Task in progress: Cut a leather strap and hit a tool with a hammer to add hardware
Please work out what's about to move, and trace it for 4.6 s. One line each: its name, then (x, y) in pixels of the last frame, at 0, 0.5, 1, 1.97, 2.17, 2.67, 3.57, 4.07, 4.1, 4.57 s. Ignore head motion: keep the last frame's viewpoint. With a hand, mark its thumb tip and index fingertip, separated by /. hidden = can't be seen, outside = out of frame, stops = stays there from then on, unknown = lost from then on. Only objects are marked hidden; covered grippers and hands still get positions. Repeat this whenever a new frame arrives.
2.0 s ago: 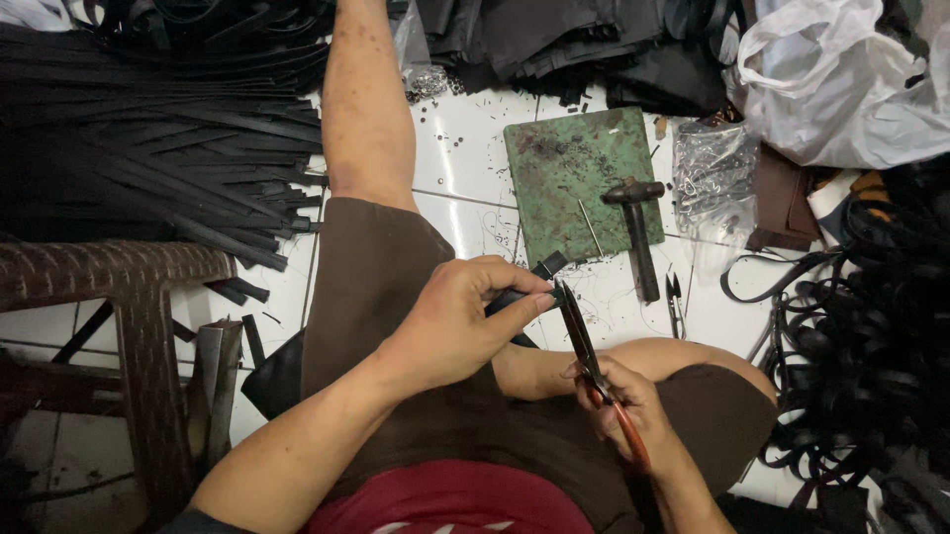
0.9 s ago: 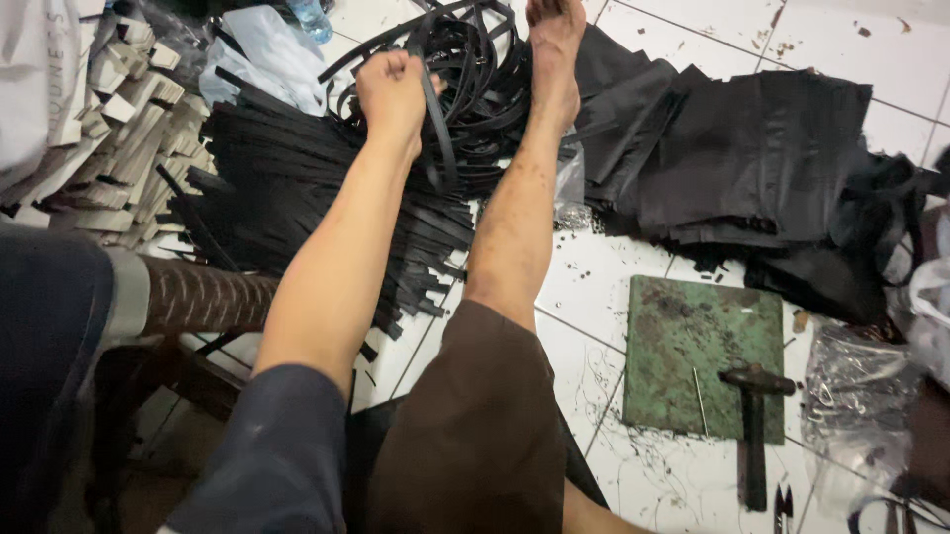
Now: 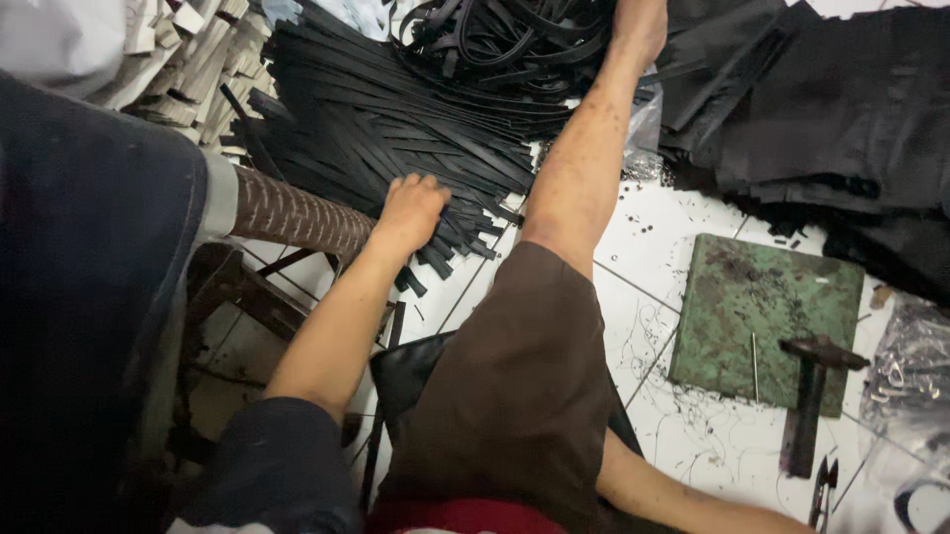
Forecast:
black leather strap: (423, 190) (638, 313) (734, 454) (482, 307) (470, 317) (520, 327) (563, 396) (551, 391) (554, 392) (588, 412)
metal snap hook: hidden hidden hidden hidden hidden outside (806, 471) (753, 456) (753, 457) (748, 462)
left hand: (434, 215)/(446, 202) (610, 310)/(611, 313) (722, 449)/(711, 457) (386, 201)/(381, 200) (374, 290)/(347, 264) (626, 392)/(620, 391) (715, 471)/(722, 469) (710, 449)/(717, 458) (715, 447)/(721, 457) (744, 467)/(747, 463)

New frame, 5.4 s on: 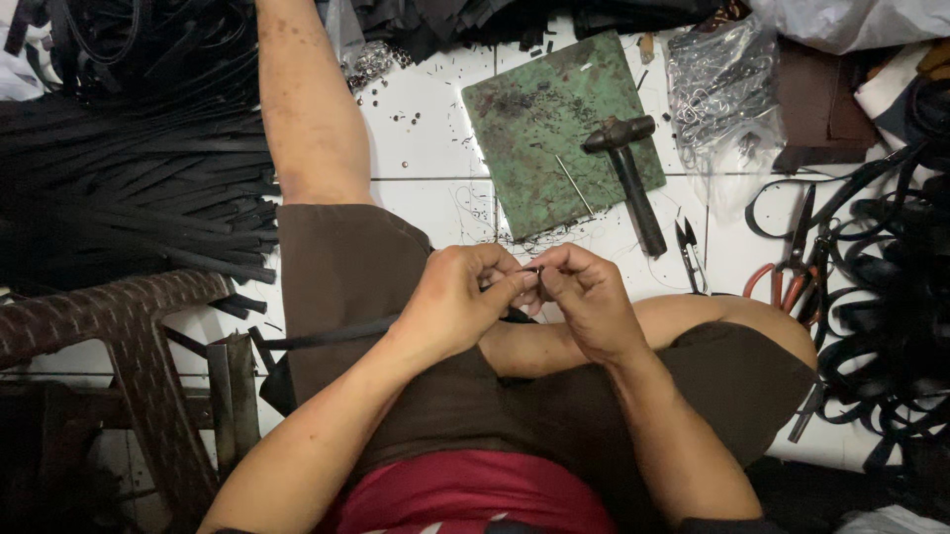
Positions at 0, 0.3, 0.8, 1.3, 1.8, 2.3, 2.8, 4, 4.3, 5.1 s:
black leather strap: (353, 331) (330, 354) (320, 353) (319, 345) (338, 342) (340, 333) (307, 340) (411, 202) (413, 208) (420, 206)
metal snap hook: (542, 273) (564, 276) (556, 274) (549, 279) (555, 281) (551, 267) (543, 229) (534, 187) stops
left hand: (529, 280)/(525, 287) (530, 277)/(541, 287) (524, 291)/(530, 282) (515, 289)/(524, 294) (520, 280)/(526, 284) (521, 271)/(524, 271) (501, 232)/(506, 235) (512, 201)/(471, 194) (495, 198)/(475, 203) (504, 197)/(511, 187)
right hand: (542, 269)/(528, 266) (541, 266)/(536, 272) (536, 283)/(536, 279) (535, 281)/(531, 284) (533, 287)/(532, 284) (542, 273)/(543, 268) (524, 234)/(526, 231) (524, 191)/(530, 188) stops

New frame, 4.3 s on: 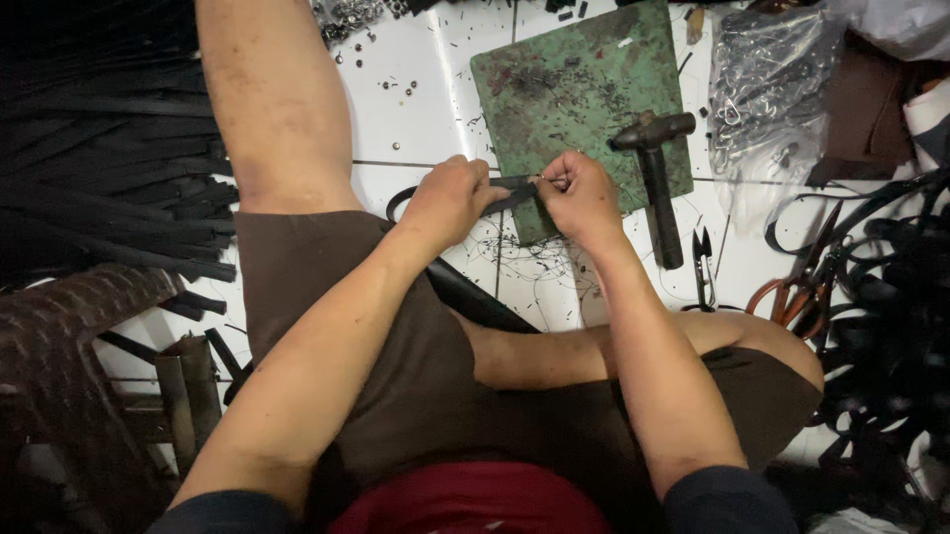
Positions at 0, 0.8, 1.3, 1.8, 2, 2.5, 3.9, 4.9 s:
left hand: (506, 192)/(481, 194) (517, 191)/(526, 180) (507, 175)/(514, 157) (521, 186)/(523, 180) (522, 185)/(528, 177) (523, 188)/(526, 193) stops
right hand: (538, 183)/(543, 180) (537, 185)/(544, 180) (540, 187)/(552, 180) (544, 188)/(545, 181) (547, 188)/(546, 179) (556, 184)/(547, 178) (557, 190)/(562, 181) (613, 192)/(607, 170)

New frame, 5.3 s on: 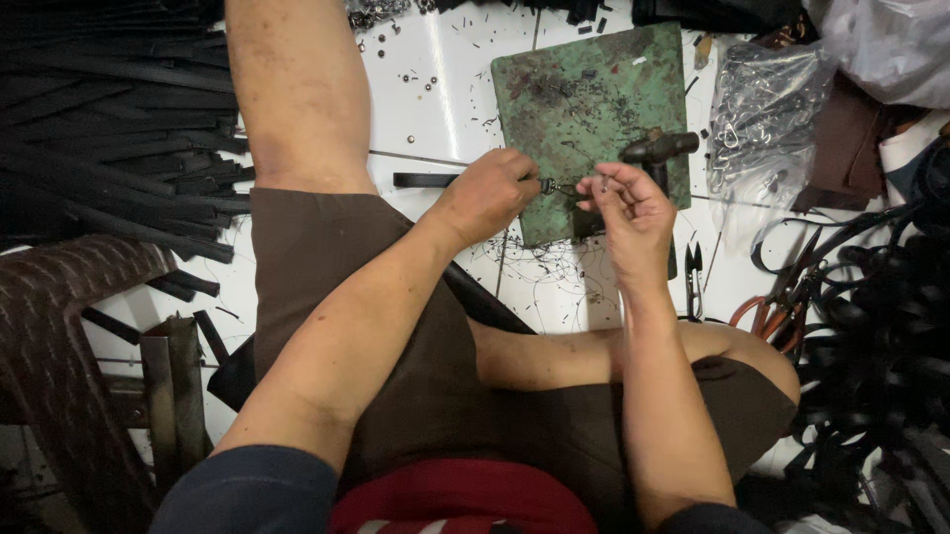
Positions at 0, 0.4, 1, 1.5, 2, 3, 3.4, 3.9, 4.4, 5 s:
thin metal punch: (601, 184) (583, 174) (578, 174) (572, 177) (568, 176) (558, 177) (561, 180) (556, 183) (558, 202) (560, 228)
hammer: (656, 163) (656, 163) (656, 163) (656, 163) (656, 163) (656, 163) (662, 166) (632, 214) (585, 213) (657, 164)
left hand: (532, 191)/(529, 193) (532, 191)/(528, 194) (527, 192)/(531, 171) (527, 192)/(530, 170) (525, 193)/(530, 171) (558, 179)/(553, 186) (552, 183)/(555, 189) (541, 188)/(551, 191) (538, 192)/(546, 191) (528, 187)/(523, 173)
right hand: (597, 182)/(598, 170) (584, 174)/(580, 171) (579, 174)/(575, 169) (564, 178)/(564, 176) (558, 179)/(558, 176) (543, 194)/(544, 188) (628, 181)/(652, 158) (635, 239)/(634, 205) (609, 248)/(599, 233) (635, 192)/(639, 180)

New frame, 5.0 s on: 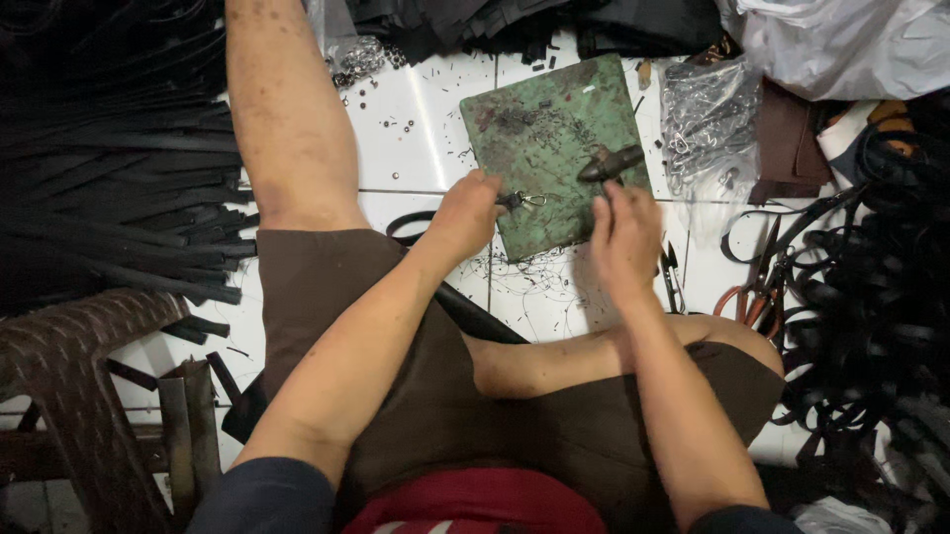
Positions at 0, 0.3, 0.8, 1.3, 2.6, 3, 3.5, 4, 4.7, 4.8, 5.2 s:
black leather strap: (416, 218) (417, 221) (425, 289) (438, 394) outside hidden hidden hidden hidden hidden hidden
black leather strap: hidden hidden hidden hidden hidden hidden hidden (402, 304) (454, 325) (411, 331) (371, 360)
metal snap hook: (531, 199) (538, 233) hidden hidden hidden hidden hidden hidden hidden hidden hidden
thin metal punch: (531, 240) (533, 252) (558, 310) (594, 396) (584, 245) (575, 188) (577, 211) stops
hammer: (613, 177) (621, 198) stops
left hand: (503, 210)/(498, 198) (526, 241)/(525, 229) (493, 359)/(506, 333) (536, 521)/(538, 476) outside (83, 135)/(72, 125) (184, 242)/(167, 214) (398, 266)/(397, 245) (270, 218)/(228, 210) (132, 243)/(80, 239) (521, 379)/(529, 338)
right hand: (596, 203)/(600, 192) (531, 263)/(524, 259) (538, 429)/(531, 450) (582, 405)/(546, 372) (571, 248)/(572, 245) (582, 203)/(584, 188) (592, 228)/(600, 206) (652, 274)/(652, 253) (596, 399)/(577, 408) (605, 390)/(592, 400) (521, 350)/(512, 355)

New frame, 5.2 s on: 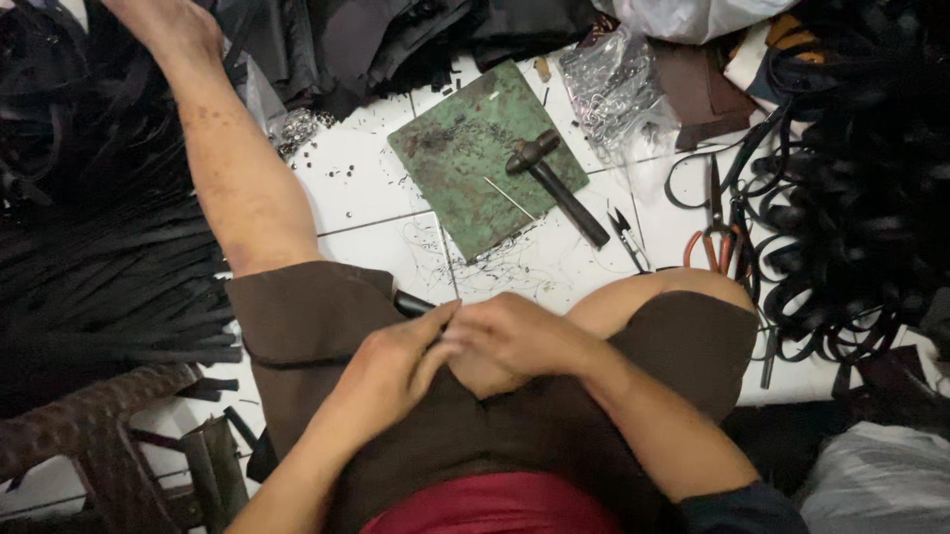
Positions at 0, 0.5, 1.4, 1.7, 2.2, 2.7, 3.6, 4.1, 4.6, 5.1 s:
black leather strap: (319, 362) (292, 344) (292, 325) (278, 341) (266, 360) (300, 370) (257, 373) (243, 373) (239, 375) (238, 383)
metal snap hook: hidden hidden (630, 147) (558, 287) (514, 335) hidden hidden hidden hidden hidden
black thread snips: (628, 237) (628, 237) (628, 237) (628, 237) (628, 237) (628, 234) (627, 229) (628, 223) (626, 201) (490, 358)
left hand: (454, 350)/(458, 314) (446, 275)/(461, 285) (423, 296)/(450, 268) (419, 308)/(450, 293) (454, 349)/(475, 342) (447, 330)/(464, 285) (424, 319)/(434, 327) (429, 333)/(433, 344) (425, 343)/(429, 354) (430, 361)/(429, 376)
right hand: (461, 329)/(461, 338) (629, 155)/(637, 141) (646, 160)/(633, 153) (562, 283)/(564, 274) (514, 322)/(510, 319) (567, 246)/(570, 222) (631, 240)/(636, 221) (641, 220)/(657, 213) (630, 191)/(623, 195) (492, 374)/(470, 346)

